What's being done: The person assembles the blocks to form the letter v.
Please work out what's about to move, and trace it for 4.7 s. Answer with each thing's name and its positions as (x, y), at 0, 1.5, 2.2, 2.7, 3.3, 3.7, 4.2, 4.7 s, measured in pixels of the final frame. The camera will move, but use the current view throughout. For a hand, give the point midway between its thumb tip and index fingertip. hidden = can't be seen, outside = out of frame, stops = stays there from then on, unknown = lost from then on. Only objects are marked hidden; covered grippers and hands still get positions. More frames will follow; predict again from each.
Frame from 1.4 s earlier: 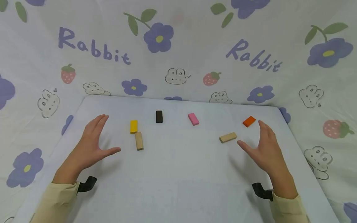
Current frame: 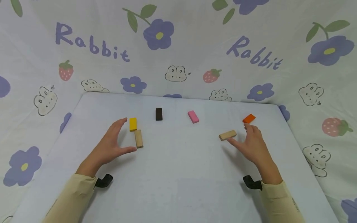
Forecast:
right hand: (234, 130) (229, 133) (228, 134) stops

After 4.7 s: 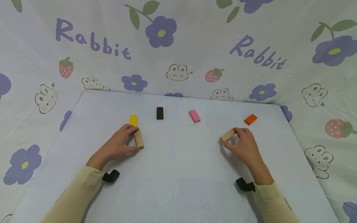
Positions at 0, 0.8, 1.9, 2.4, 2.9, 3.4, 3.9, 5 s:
plain wooden block: (139, 139) (141, 140) (148, 142) (150, 143) (153, 144) (156, 146) (158, 147) (162, 150)
plain wooden block: (227, 135) (224, 137) (220, 140) (216, 141) (213, 142) (208, 144) (204, 146) (197, 148)
left hand: (146, 136) (148, 137) (155, 139) (156, 140) (159, 141) (161, 143) (163, 144) (167, 146)
right hand: (228, 134) (224, 136) (221, 137) (218, 138) (214, 140) (210, 142) (206, 143) (199, 146)

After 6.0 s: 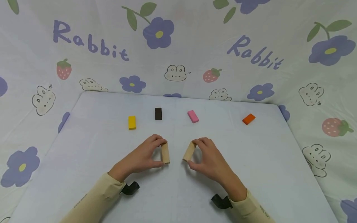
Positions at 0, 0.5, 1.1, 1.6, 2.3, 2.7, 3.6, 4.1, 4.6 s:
plain wooden block: (190, 152) (187, 152) (184, 154) stops
left hand: (170, 149) (171, 151) (173, 151) (174, 151) (175, 151) (175, 152) (174, 151) (174, 150) (179, 157)
right hand: (193, 149) (190, 150) (187, 152) (186, 152) (185, 153) (185, 153) (185, 153) (186, 152) (190, 148)

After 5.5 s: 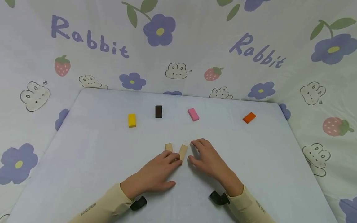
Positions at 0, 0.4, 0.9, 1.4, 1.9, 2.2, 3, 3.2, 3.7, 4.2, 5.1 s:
right hand: (193, 146) (195, 145) (200, 135) (204, 124) (205, 117) (203, 115) (201, 114) (201, 113) (200, 113) (199, 114) (196, 113)

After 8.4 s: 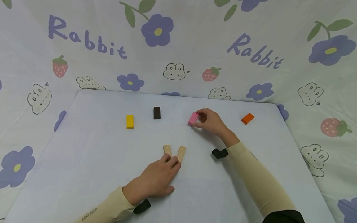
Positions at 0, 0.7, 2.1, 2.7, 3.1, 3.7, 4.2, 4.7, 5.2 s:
pink block: (193, 119) (193, 121) (192, 123) (192, 125) (192, 126) (191, 128) stops
right hand: (196, 119) (196, 120) (195, 122) (195, 124) (194, 125) (194, 127) stops

